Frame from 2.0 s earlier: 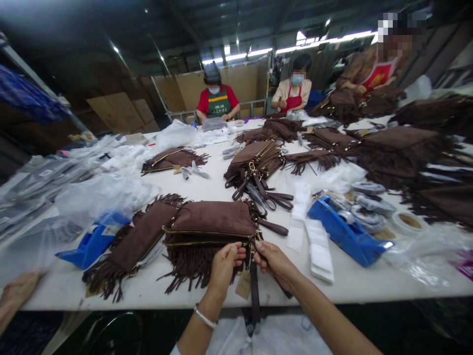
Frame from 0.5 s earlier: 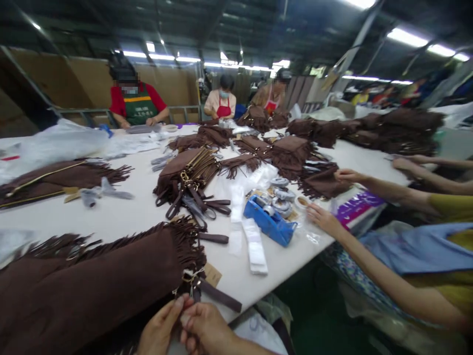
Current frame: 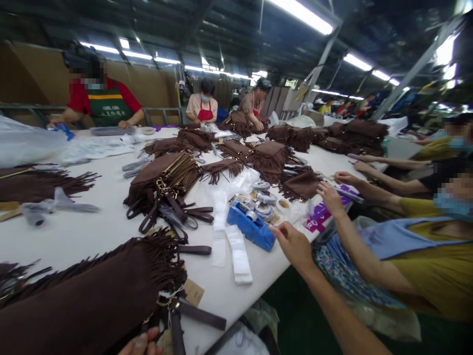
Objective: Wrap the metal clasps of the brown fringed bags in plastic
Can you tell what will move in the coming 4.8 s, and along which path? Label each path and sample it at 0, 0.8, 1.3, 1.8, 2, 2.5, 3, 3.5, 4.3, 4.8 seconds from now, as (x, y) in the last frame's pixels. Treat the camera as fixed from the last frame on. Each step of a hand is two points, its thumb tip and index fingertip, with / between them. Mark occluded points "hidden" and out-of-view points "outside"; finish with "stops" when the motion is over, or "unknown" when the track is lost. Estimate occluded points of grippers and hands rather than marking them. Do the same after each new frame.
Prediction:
brown fringed bag: (34, 346) (30, 346) (45, 339) (45, 339) (45, 339) (45, 339) (45, 339) (45, 339) (27, 350) outside
small clear plastic sleeve: hidden hidden (242, 265) (243, 262) (246, 282) (226, 325) outside outside outside outside
right hand: (270, 230)/(274, 236) (245, 272)/(243, 268) (246, 260)/(253, 263) (252, 265)/(250, 269) (255, 288)/(254, 295) (233, 304)/(238, 309) (183, 352)/outside outside (122, 351)/outside outside

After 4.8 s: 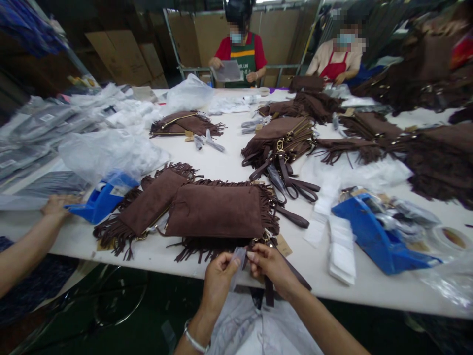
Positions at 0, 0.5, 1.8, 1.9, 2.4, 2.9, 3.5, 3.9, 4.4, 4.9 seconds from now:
small clear plastic sleeve: (237, 263) (236, 263) (239, 267) (239, 269) (242, 263) (230, 275) (238, 277) (239, 274) (250, 268) (255, 263)
left hand: (240, 259)/(240, 264) (240, 258)/(238, 266) (241, 270)/(241, 271) (242, 270)/(241, 271) (245, 261)/(245, 265) (233, 275)/(231, 282) (243, 275)/(238, 282) (242, 275)/(239, 281) (252, 263)/(253, 268) (257, 256)/(260, 260)
right hand: (247, 253)/(251, 258) (251, 254)/(249, 256) (248, 246)/(249, 254) (248, 246)/(248, 253) (249, 251)/(248, 254) (250, 247)/(249, 251) (250, 249)/(250, 254) (250, 249)/(252, 255) (254, 251)/(255, 255) (262, 238)/(262, 246)

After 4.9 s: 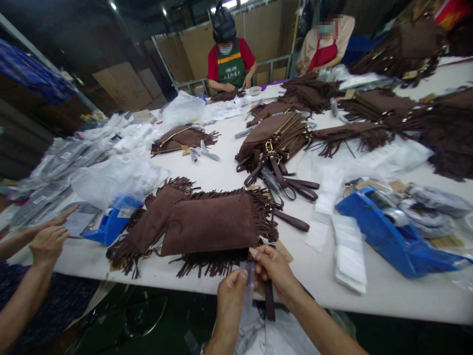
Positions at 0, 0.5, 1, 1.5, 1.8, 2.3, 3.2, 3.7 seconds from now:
small clear plastic sleeve: (248, 276) (252, 274) (255, 272) (254, 270) (254, 270) (255, 266) (255, 262) (254, 259)
left hand: (248, 270)/(255, 272) (249, 266)/(248, 256) (251, 260)/(250, 253) (247, 257)/(246, 250) (248, 255)/(247, 250) (244, 255)/(247, 251) (255, 249)/(254, 253) (252, 252)/(252, 258)
right hand: (252, 249)/(256, 257) (254, 251)/(256, 258) (261, 262)/(258, 262) (260, 262)/(259, 263) (260, 262)/(260, 267) (261, 252)/(261, 259) (260, 253)/(258, 256) (260, 263)/(250, 259)

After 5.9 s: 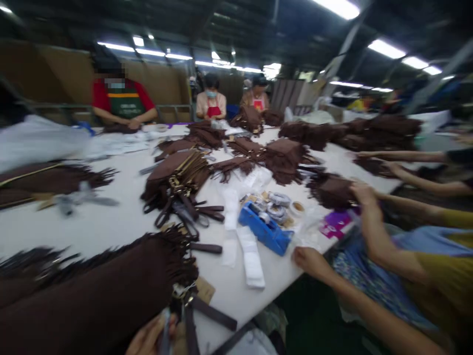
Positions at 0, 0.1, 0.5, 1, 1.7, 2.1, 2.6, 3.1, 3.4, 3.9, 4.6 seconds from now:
brown fringed bag: hidden (87, 314) (78, 318) (74, 322) (75, 322) (76, 322) (76, 322) (75, 322) (80, 319) (77, 320) (82, 317)
small clear plastic sleeve: hidden (160, 340) outside (134, 351) (136, 353) (140, 351) (139, 350) (138, 349) (146, 349) outside (161, 353)
piece of clear tape: (291, 254) (284, 262) (162, 320) (156, 322) (160, 319) hidden hidden hidden hidden hidden hidden
right hand: (294, 259)/(300, 265) (282, 265)/(283, 269) (175, 315)/(163, 325) (166, 313)/(154, 325) (168, 313)/(158, 318) (174, 306)/(165, 301) (174, 308)/(161, 303) (162, 311)/(171, 299) (166, 312)/(173, 315) (163, 327)/(161, 329) (168, 319)/(166, 319)

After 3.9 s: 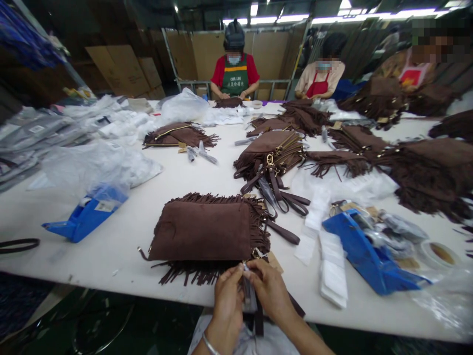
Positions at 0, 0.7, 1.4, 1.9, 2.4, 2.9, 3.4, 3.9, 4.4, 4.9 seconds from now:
small clear plastic sleeve: (248, 288) (252, 290) (245, 294) (238, 295) (239, 286) (232, 273) stops
long clear plastic sleeve: hidden hidden hidden hidden hidden hidden hidden (328, 244) (316, 253) (306, 289)
left hand: (246, 268)/(244, 270) (246, 268)/(247, 269) (246, 269)/(246, 270) (246, 265)/(248, 267) (248, 266)/(250, 268) (252, 270)/(247, 270) (277, 297)/(276, 294) (268, 282)/(264, 283) (267, 287)/(260, 282) (316, 307)/(318, 292)
right hand: (248, 271)/(245, 272) (252, 269)/(246, 267) (250, 269)/(254, 274) (251, 270)/(251, 272) (250, 272)/(250, 274) (272, 282)/(271, 274) (275, 305)/(274, 297) (314, 266)/(318, 258) (322, 261)/(322, 264) (330, 299)/(326, 302)

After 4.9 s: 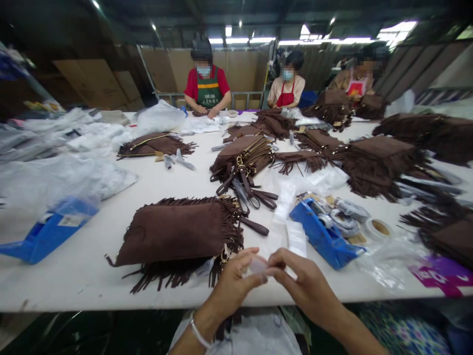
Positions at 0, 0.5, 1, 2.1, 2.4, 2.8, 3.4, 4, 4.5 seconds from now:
long clear plastic sleeve: (258, 265) (225, 295) (208, 343) outside outside outside outside outside outside
left hand: (265, 279)/(268, 267) (211, 310)/(211, 324) outside outside outside outside outside outside (190, 346)/outside
right hand: (273, 268)/(272, 273) (238, 282)/(245, 290) (236, 304)/(237, 304) (215, 338)/(225, 353) (217, 337)/(217, 346) (217, 321)/(220, 316) (206, 321)/(217, 332) (205, 319)/(212, 329) (205, 310)/(212, 319)

